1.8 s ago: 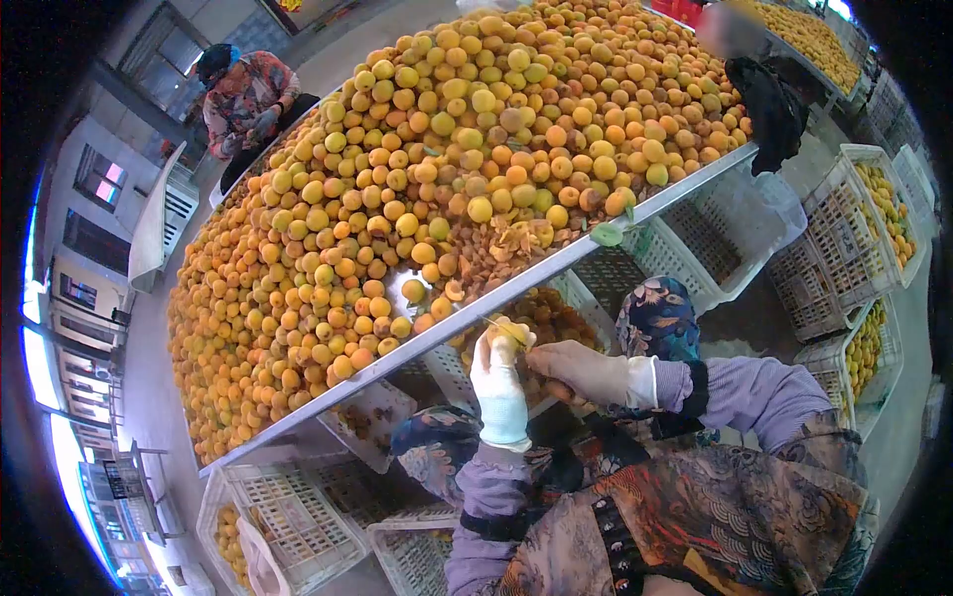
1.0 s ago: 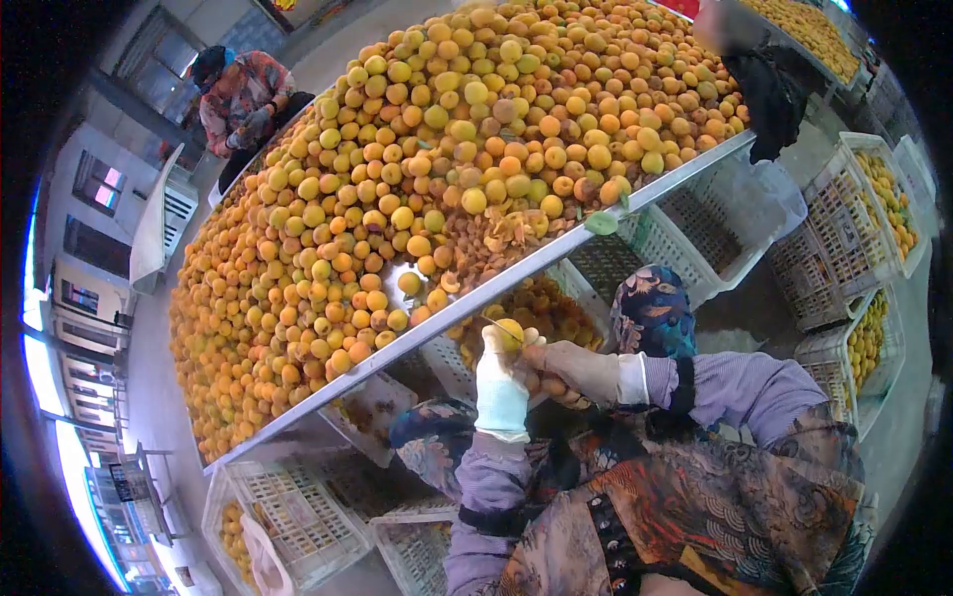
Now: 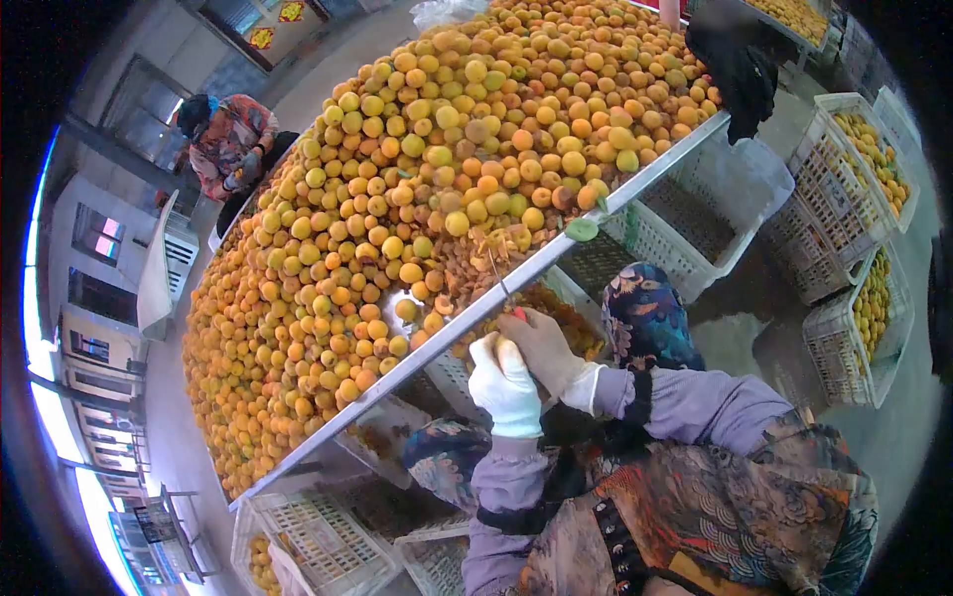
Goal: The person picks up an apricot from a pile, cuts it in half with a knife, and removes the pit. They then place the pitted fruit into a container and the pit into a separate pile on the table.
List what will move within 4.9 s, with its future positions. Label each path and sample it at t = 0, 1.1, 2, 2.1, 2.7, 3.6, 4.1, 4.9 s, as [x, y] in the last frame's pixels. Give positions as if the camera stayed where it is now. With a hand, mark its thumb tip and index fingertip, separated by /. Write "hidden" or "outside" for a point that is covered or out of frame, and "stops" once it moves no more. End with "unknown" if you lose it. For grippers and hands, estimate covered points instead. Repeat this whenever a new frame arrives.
red-handled pitting knife: [518, 313] [509, 345] [528, 299] [529, 302] [536, 325] [550, 296] [557, 293] [571, 294]
yellow apricot: [493, 344] [518, 379] [533, 395] [538, 395] [553, 393] [548, 393] [535, 378] [531, 354]
left hand: [505, 340]/[497, 336] [536, 370]/[529, 351] [490, 370]/[540, 370] [498, 371]/[548, 371] [532, 372]/[561, 376] [558, 392]/[557, 378] [526, 379]/[537, 357] [551, 368]/[527, 341]
right hand: [502, 320]/[500, 330] [503, 359]/[505, 350] [504, 317]/[512, 342] [504, 320]/[514, 344] [503, 355]/[522, 364] [526, 316]/[535, 338] [521, 308]/[532, 333] [530, 302]/[541, 324]

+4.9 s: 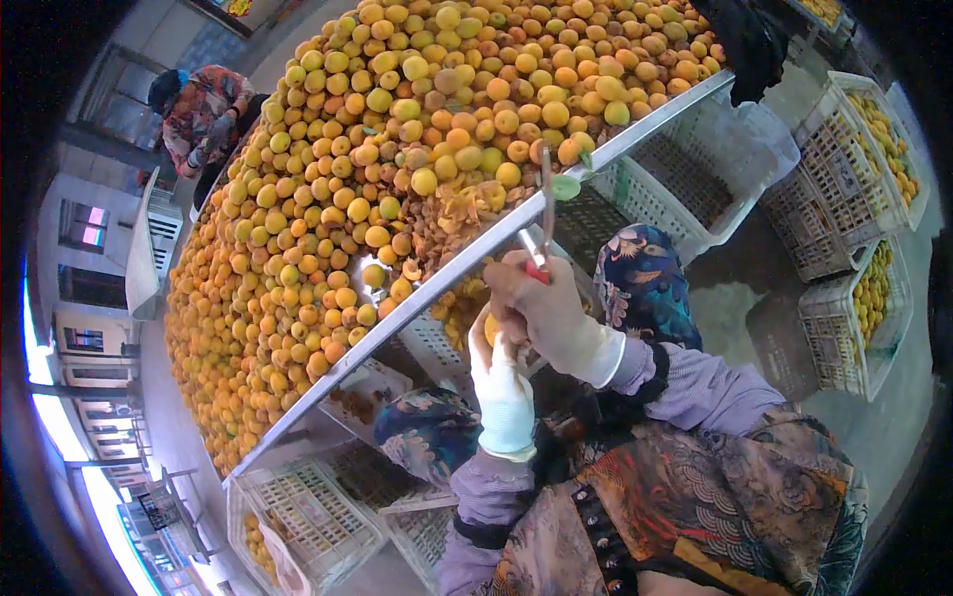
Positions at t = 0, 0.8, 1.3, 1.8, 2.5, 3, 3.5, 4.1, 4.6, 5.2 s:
red-handled pitting knife: [539, 268] [520, 293] [518, 265] [511, 323] [550, 240] [573, 239] [566, 231] [565, 244] [558, 204] [501, 241]
yellow apricot: [499, 331] [514, 351] [524, 351] [517, 368] [527, 344] [536, 337] [528, 321] [521, 328] [529, 306] [528, 331]
left hand: [521, 347]/[494, 316] [539, 356]/[508, 320] [540, 351]/[517, 330] [543, 353]/[520, 332] [540, 353]/[520, 326] [529, 331]/[523, 314] [537, 329]/[521, 297] [530, 323]/[517, 300] [519, 303]/[530, 293] [504, 306]/[520, 297]
right hand: [490, 278]/[503, 304] [473, 303]/[487, 317] [482, 284]/[498, 304] [472, 335]/[480, 336] [522, 246]/[545, 273] [549, 234]/[569, 265] [533, 226]/[536, 261] [526, 246]/[530, 262] [530, 205]/[535, 235] [457, 268]/[475, 289]

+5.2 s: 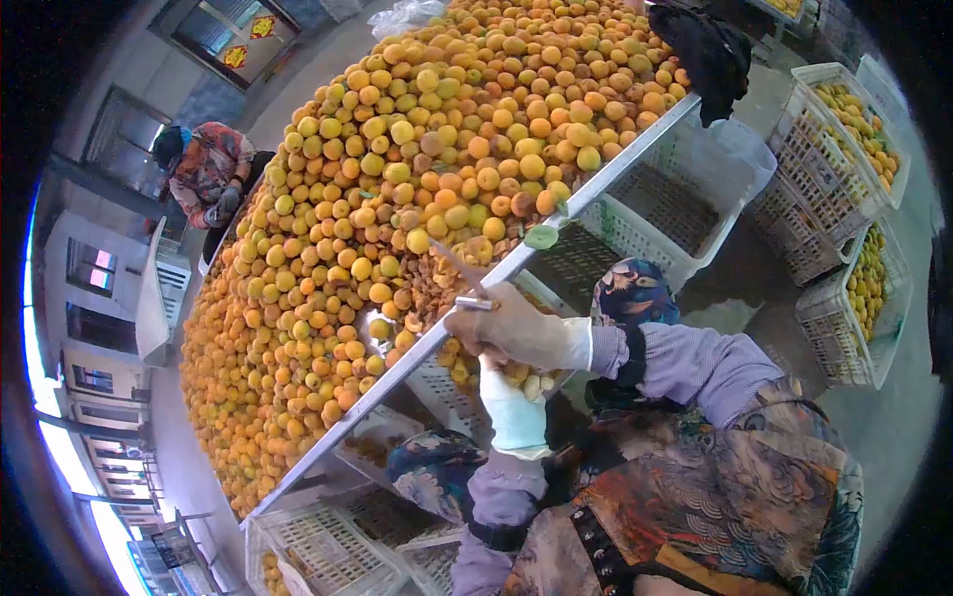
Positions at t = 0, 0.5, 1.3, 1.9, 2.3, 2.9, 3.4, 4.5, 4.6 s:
red-handled pitting knife: [481, 297] [507, 262] [501, 272] [517, 265] [477, 318] [501, 288] [474, 395] [496, 341] [494, 350]
yellow apricot: [517, 371] [507, 356] [512, 369] [516, 367] [510, 385] [526, 380] hidden [480, 364] [479, 366]
left hand: [494, 351]/[508, 342] [497, 349]/[497, 336] [534, 374]/[506, 341] [518, 372]/[505, 350] [532, 379]/[497, 349] [487, 356]/[518, 356] [503, 365]/[524, 356] [470, 363]/[475, 345] [469, 364]/[475, 350]
right hand: [445, 322]/[463, 339] [477, 263]/[488, 292] [468, 286]/[474, 303] [485, 269]/[507, 298] [451, 333]/[453, 343] [472, 301]/[495, 326] [463, 419]/[474, 408] [478, 352]/[486, 358] [486, 377]/[481, 372]

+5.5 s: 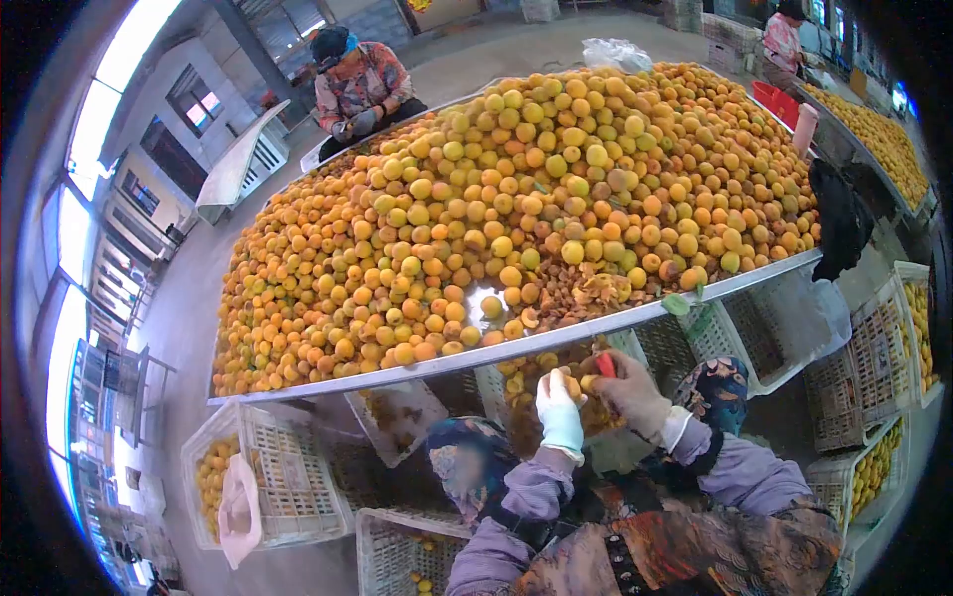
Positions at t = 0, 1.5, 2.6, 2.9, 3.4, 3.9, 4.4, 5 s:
red-handled pitting knife: [605, 365] [610, 371] [606, 380] [609, 388] [610, 400] [606, 401] [601, 402] [597, 396]
orange apricot: hidden hidden [554, 354] [560, 363] [571, 376] [572, 379] [571, 375] [586, 368]
left hand: [557, 370]/[568, 368] [474, 313]/[457, 296] [528, 361]/[555, 344] [533, 369]/[562, 352] [567, 387]/[567, 357] [574, 389]/[566, 357] [575, 386]/[562, 356] [569, 368]/[580, 353]
right hand: [591, 382]/[588, 367] [605, 381]/[605, 379] [606, 388]/[596, 402] [607, 392]/[600, 405] [614, 407]/[609, 420] [612, 406]/[607, 424] [605, 408]/[598, 426] [595, 402]/[579, 412]

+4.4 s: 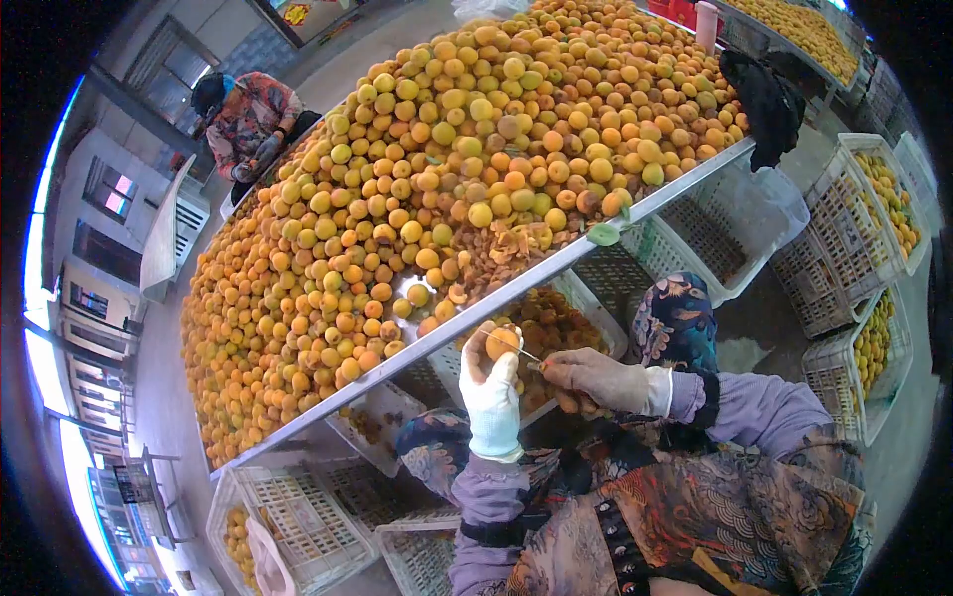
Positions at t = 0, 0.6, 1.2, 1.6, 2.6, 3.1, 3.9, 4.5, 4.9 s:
red-handled pitting knife: [542, 364] [539, 357] [541, 359] [538, 357] [535, 341] [539, 338] [550, 294] [565, 269] [565, 260]
orange apricot: [502, 344] [516, 333] [517, 336] [515, 331] [498, 339] [526, 364] [509, 358] [542, 354] [545, 349]
left hand: [508, 355]/[489, 327] [495, 339]/[506, 318] [497, 339]/[521, 331] [490, 344]/[526, 325] [488, 346]/[485, 327] [537, 371]/[520, 347] [494, 364]/[490, 344] [530, 354]/[530, 337] [549, 351]/[538, 333]
right hand: [547, 369]/[548, 388] [537, 365]/[527, 377] [542, 360]/[543, 383] [550, 360]/[537, 390] [540, 349]/[532, 369] [525, 355]/[530, 347] [534, 309]/[537, 307] [538, 279]/[540, 302] [539, 267]/[543, 284]

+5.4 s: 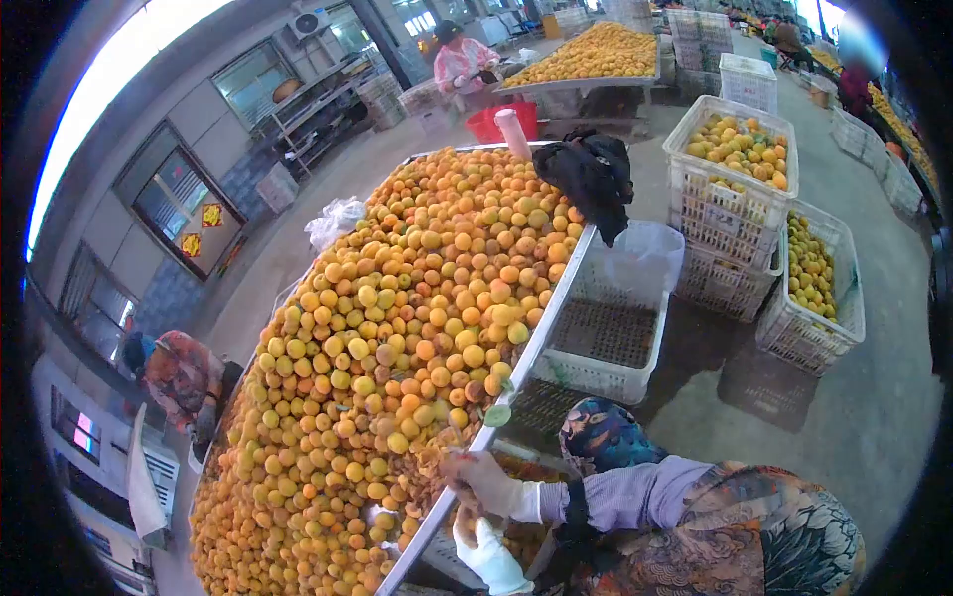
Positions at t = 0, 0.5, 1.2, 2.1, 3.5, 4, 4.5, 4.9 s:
red-handled pitting knife: [454, 454] [456, 442] [432, 420] [448, 402] [436, 484] [446, 527] [461, 536] [466, 535]
orange apricot: [474, 519] [457, 521] [424, 510] [418, 511] hidden hidden hidden hidden
orange apricot: hidden hidden hidden hidden [345, 517] [415, 534] [431, 541] [439, 536]
left hand: [484, 521]/[470, 511] [461, 521]/[448, 508] [413, 509]/[415, 499] [401, 505]/[407, 498] [353, 519]/[337, 515] [415, 545]/[403, 527] [428, 551]/[419, 532] [431, 548]/[431, 526]
right hand: [446, 464]/[457, 480] [444, 448]/[444, 458] [413, 420]/[418, 438] [436, 405]/[442, 421] [432, 497]/[439, 493] [455, 531]/[467, 545] [470, 546]/[481, 556] [466, 544]/[477, 552]

